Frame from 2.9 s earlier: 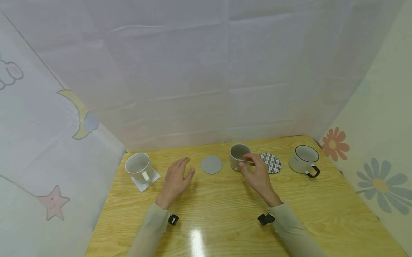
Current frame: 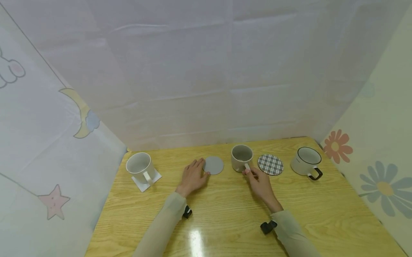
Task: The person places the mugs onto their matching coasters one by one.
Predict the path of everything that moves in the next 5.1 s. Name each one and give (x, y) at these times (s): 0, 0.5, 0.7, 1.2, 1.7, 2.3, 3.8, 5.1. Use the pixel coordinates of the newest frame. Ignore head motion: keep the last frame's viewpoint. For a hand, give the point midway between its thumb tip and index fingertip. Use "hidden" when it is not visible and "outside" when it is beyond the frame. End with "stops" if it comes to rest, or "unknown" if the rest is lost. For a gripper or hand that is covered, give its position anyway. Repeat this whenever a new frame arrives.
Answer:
grey-beige mug: (241, 157) (241, 157) (242, 157) (242, 158) (241, 158) (244, 157) (238, 155) (233, 156)

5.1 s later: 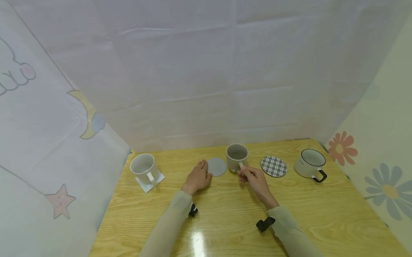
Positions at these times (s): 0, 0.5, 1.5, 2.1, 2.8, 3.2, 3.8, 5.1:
grey-beige mug: (236, 157) (233, 157) (228, 156) (227, 155) (225, 155) (224, 156) (221, 156) (217, 157)
right hand: (245, 171) (242, 171) (237, 171) (235, 170) (234, 169) (232, 169) (231, 170) (226, 170)

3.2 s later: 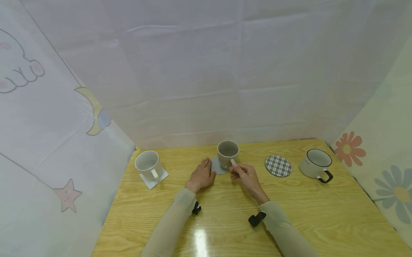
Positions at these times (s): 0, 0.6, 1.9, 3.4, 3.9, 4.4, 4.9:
grey-beige mug: (228, 154) (225, 155) (221, 155) stops
right hand: (236, 168) (235, 168) (230, 169) (227, 170) (230, 171) (232, 171) (240, 169)

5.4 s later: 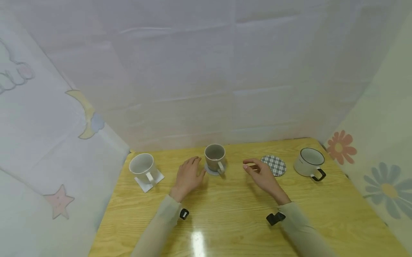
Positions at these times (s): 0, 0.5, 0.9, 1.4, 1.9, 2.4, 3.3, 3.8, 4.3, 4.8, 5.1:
left hand: (208, 165) (208, 160) (213, 156) (222, 156) (229, 156) (235, 157) (242, 157) (246, 157) (251, 158) (253, 157) (254, 157)
right hand: (248, 165) (256, 162) (264, 160) (274, 159) (282, 159) (289, 158) (307, 157) (321, 158) (330, 162) (332, 167) (333, 169)

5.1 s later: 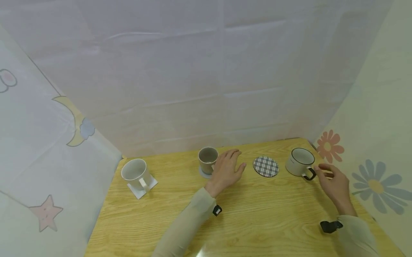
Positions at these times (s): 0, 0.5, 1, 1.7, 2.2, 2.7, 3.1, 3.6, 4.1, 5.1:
left hand: (248, 158) (252, 159) (253, 160) (259, 164) (263, 165) stops
right hand: (323, 167) (321, 171) (316, 174) stops

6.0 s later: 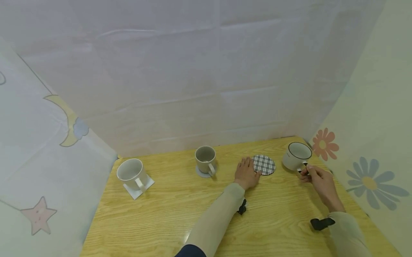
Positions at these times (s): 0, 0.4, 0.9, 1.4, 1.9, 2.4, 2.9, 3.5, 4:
white mug with black rim and handle: (297, 156) (296, 155) (293, 155) (290, 154) (285, 153) (281, 153) (279, 153) (275, 154) (274, 154)
right hand: (311, 170) (309, 169) (306, 169) (303, 168) (299, 167) (295, 166) (292, 166) (290, 167) (287, 167)

